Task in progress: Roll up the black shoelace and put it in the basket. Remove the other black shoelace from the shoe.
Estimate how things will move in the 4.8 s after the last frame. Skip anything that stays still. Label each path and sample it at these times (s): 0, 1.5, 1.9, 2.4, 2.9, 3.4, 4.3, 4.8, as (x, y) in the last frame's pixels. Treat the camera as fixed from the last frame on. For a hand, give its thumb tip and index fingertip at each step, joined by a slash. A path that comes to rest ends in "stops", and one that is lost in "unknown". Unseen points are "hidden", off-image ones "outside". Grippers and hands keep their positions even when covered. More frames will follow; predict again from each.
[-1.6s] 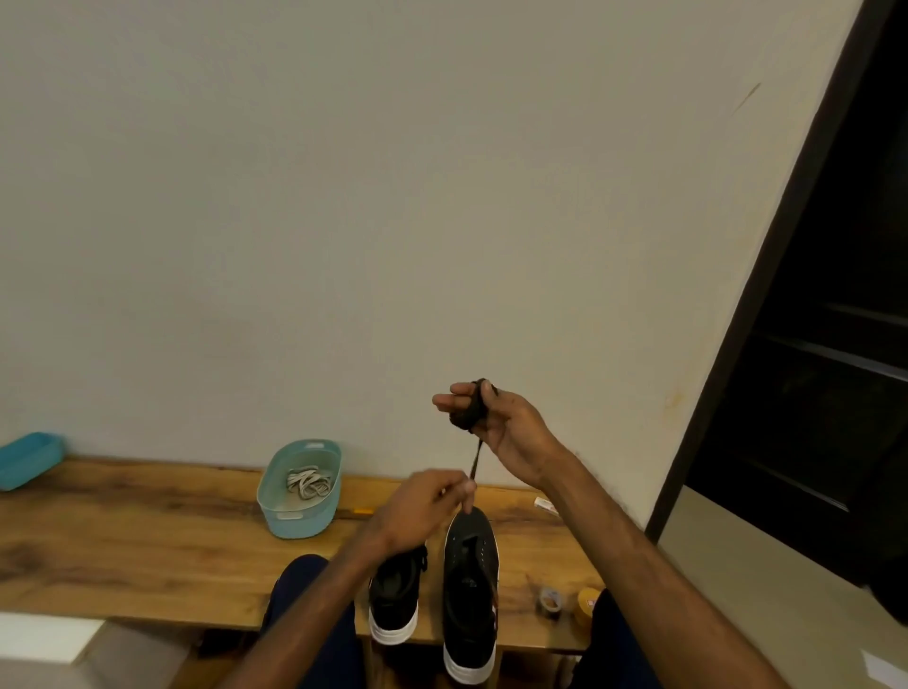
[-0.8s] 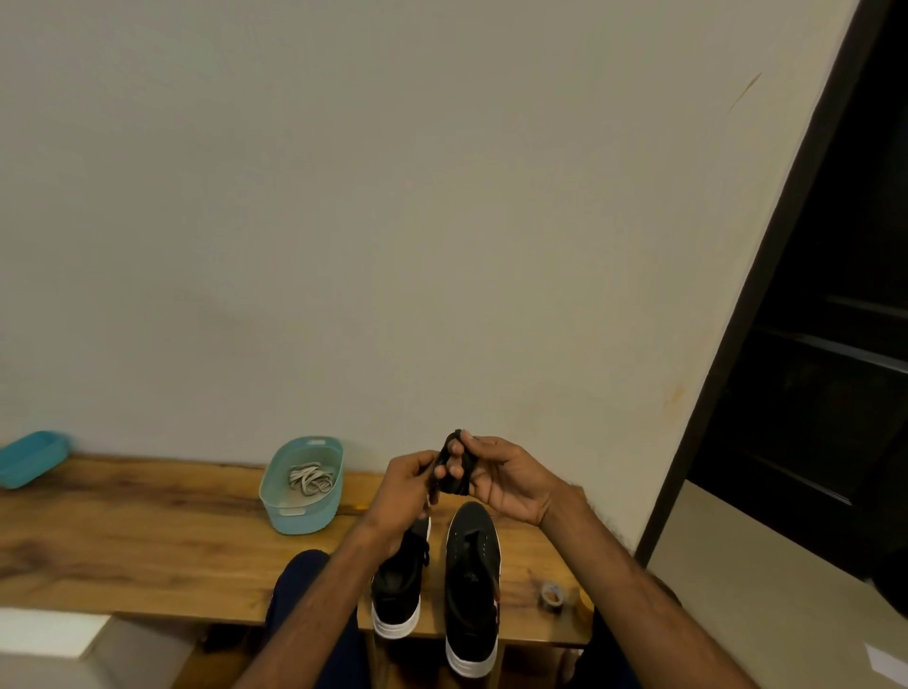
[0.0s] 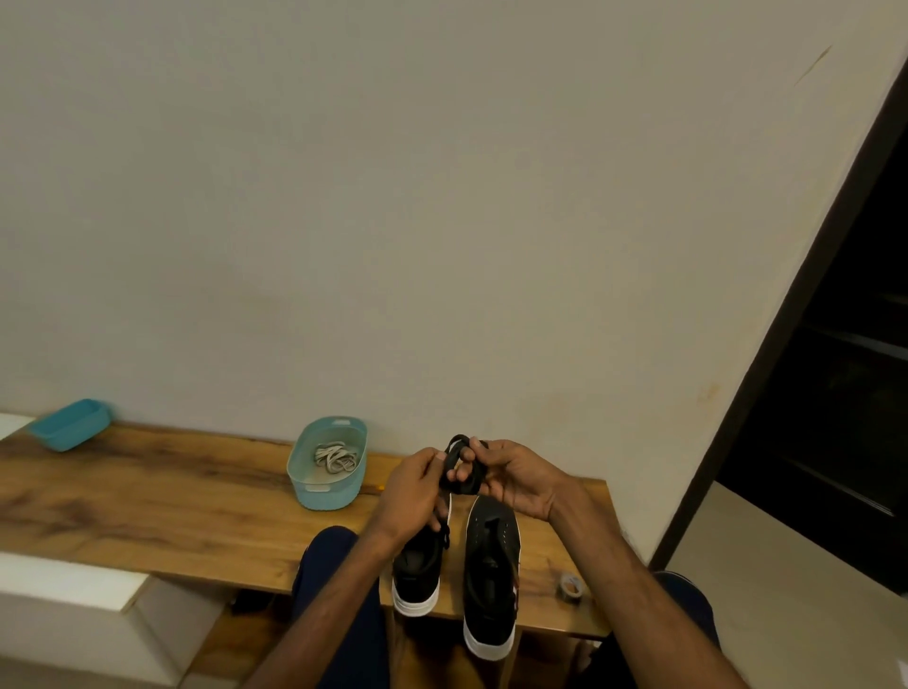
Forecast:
black shoelace: (460, 466) (410, 451) (353, 457) (326, 457) (313, 486) (315, 491) (325, 481) (325, 481)
black sneaker with white sole: (420, 564) (420, 564) (420, 564) (420, 564) (420, 564) (420, 564) (424, 531) (445, 530)
black sneaker with white sole: (491, 575) (491, 575) (491, 575) (491, 575) (491, 575) (491, 575) (492, 571) (505, 535)
left hand: (441, 455)/(453, 476) (410, 457)/(399, 473) (346, 463)/(338, 459) (314, 490)/(304, 474) (305, 491)/(300, 481) (299, 492)/(299, 478) (414, 537)/(412, 518) (433, 532)/(428, 526)
right hand: (465, 444)/(463, 459) (413, 447)/(411, 443) (360, 458)/(359, 453) (340, 456)/(339, 451) (319, 482)/(320, 477) (328, 477)/(325, 474) (487, 573)/(491, 526) (482, 518)/(478, 496)

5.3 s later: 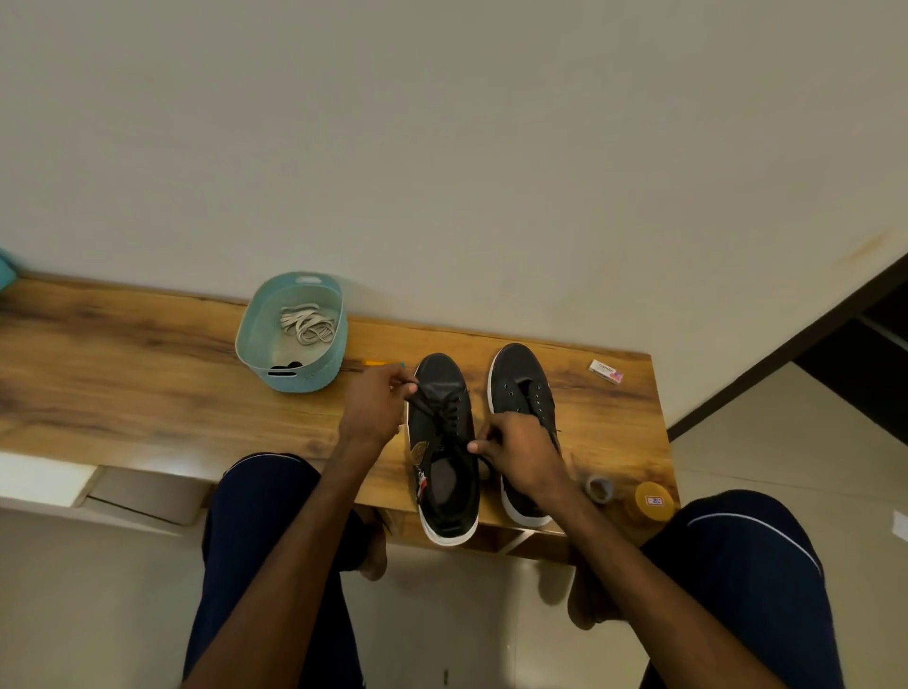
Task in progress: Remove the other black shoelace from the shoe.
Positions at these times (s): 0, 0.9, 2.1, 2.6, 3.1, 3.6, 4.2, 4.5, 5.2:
black shoelace: (445, 419) (446, 418) (461, 417) (460, 413) (463, 396) (470, 398) (475, 399) (473, 398) (468, 406)
left hand: (408, 385)/(412, 387) (274, 346)/(285, 347) (457, 435)/(460, 420) (453, 433)/(456, 421) (435, 409)/(445, 412) (358, 357)/(360, 345) (463, 418)/(456, 390) (475, 418)/(473, 392) (454, 409)/(457, 384)
right hand: (470, 442)/(481, 443) (602, 345)/(601, 354) (475, 442)/(465, 439) (466, 427)/(463, 437) (529, 351)/(517, 387) (611, 334)/(598, 346) (484, 430)/(497, 409) (501, 424)/(503, 416) (496, 425)/(499, 430)

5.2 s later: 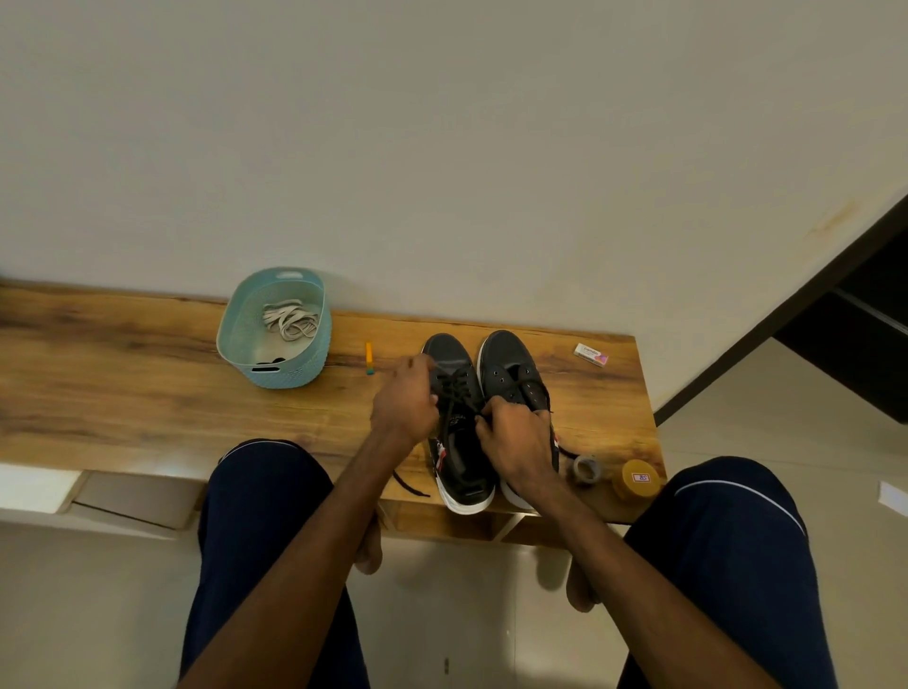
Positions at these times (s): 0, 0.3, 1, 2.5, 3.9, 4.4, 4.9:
left hand: (439, 396)/(441, 372) (458, 386)/(452, 382) (448, 380)/(435, 376) (445, 418)/(431, 433) (447, 428)/(423, 401) (449, 443)/(424, 398) (450, 430)/(426, 405)
right hand: (481, 410)/(484, 415) (484, 410)/(487, 416) (486, 408)/(490, 414) (457, 407)/(454, 391) (476, 377)/(469, 380) (455, 411)/(453, 395) (594, 319)/(592, 316)

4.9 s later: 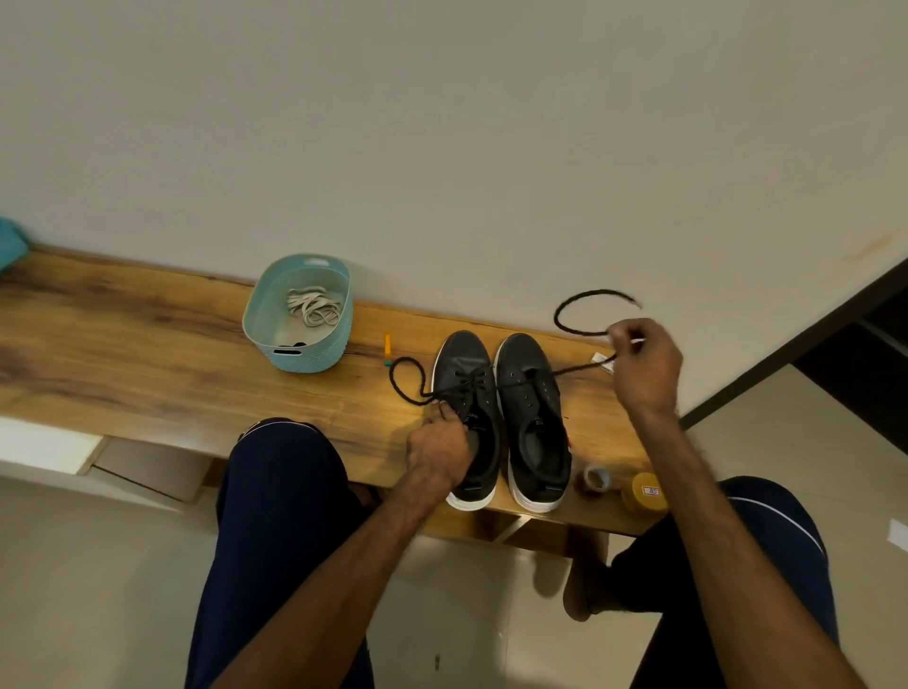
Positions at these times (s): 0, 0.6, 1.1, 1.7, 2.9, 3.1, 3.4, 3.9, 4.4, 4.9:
black shoelace: (472, 385) (476, 384) (477, 385) (483, 391) (462, 394) (479, 390) (450, 393) (473, 387) (465, 393) (473, 387)
left hand: (464, 427)/(441, 400) (464, 391)/(465, 381) (474, 407)/(468, 398) (474, 397)/(468, 383) (447, 362)/(443, 352) (484, 405)/(474, 389) (410, 337)/(402, 345) (469, 401)/(448, 390) (469, 425)/(434, 386) (463, 428)/(428, 385)
right hand: (619, 328)/(616, 325) (474, 407)/(488, 389) (488, 407)/(487, 401) (493, 408)/(491, 409) (500, 404)/(496, 410) (500, 407)/(497, 412) (504, 405)/(501, 413) (484, 397)/(490, 402) (474, 408)/(479, 402) (488, 373)/(500, 399)

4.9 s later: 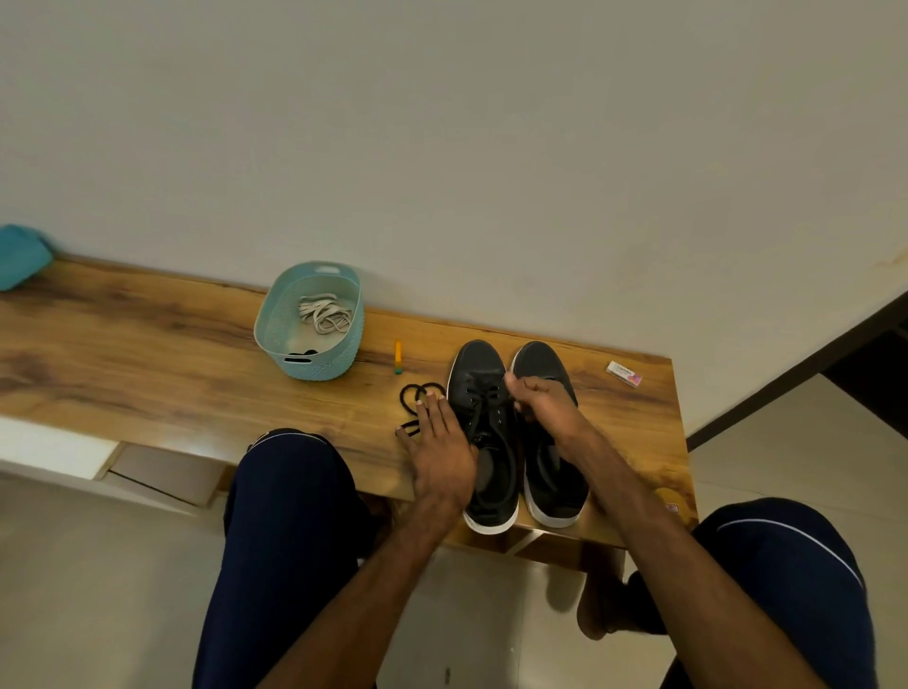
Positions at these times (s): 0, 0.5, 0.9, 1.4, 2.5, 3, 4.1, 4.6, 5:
left hand: (473, 439)/(437, 395) (472, 441)/(438, 396) (478, 440)/(441, 399) (477, 440)/(440, 398) (488, 425)/(470, 399) (472, 430)/(465, 414) (469, 437)/(435, 407) (461, 440)/(427, 404) (464, 450)/(425, 406)
right hand: (497, 383)/(511, 411) (500, 380)/(494, 390) (496, 391)/(495, 385) (580, 339)/(568, 339) (570, 360)/(565, 362) (506, 415)/(509, 400) (490, 417)/(489, 411) (478, 422)/(481, 416) (509, 371)/(516, 409)

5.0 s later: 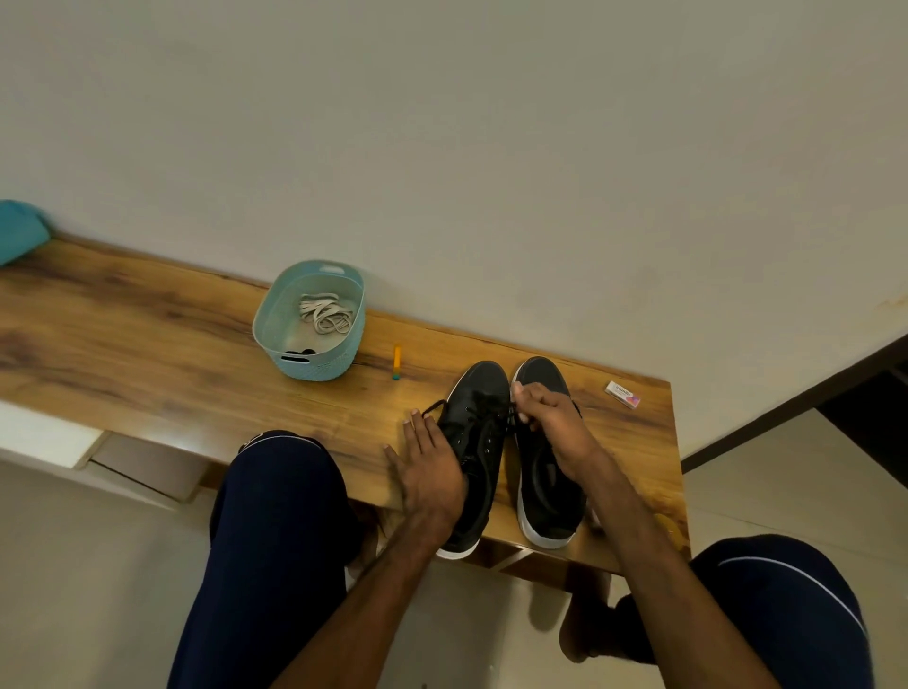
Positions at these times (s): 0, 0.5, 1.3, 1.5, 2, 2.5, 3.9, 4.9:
black shoelace: (488, 411) (494, 423) (505, 417) (493, 420) (506, 417) (516, 413) (484, 415) (473, 406)
left hand: (459, 462)/(422, 414) (457, 463)/(417, 416) (468, 450)/(450, 436) (467, 466)/(451, 431) (455, 473)/(456, 436) (473, 423)/(475, 403) (442, 404)/(451, 401) (430, 384)/(431, 370)
right hand: (512, 386)/(516, 424) (547, 412)/(543, 446) (563, 386)/(557, 391) (546, 427)/(547, 401) (563, 401)/(558, 399) (555, 392)/(565, 372) (520, 433)/(500, 403) (503, 431)/(508, 432)

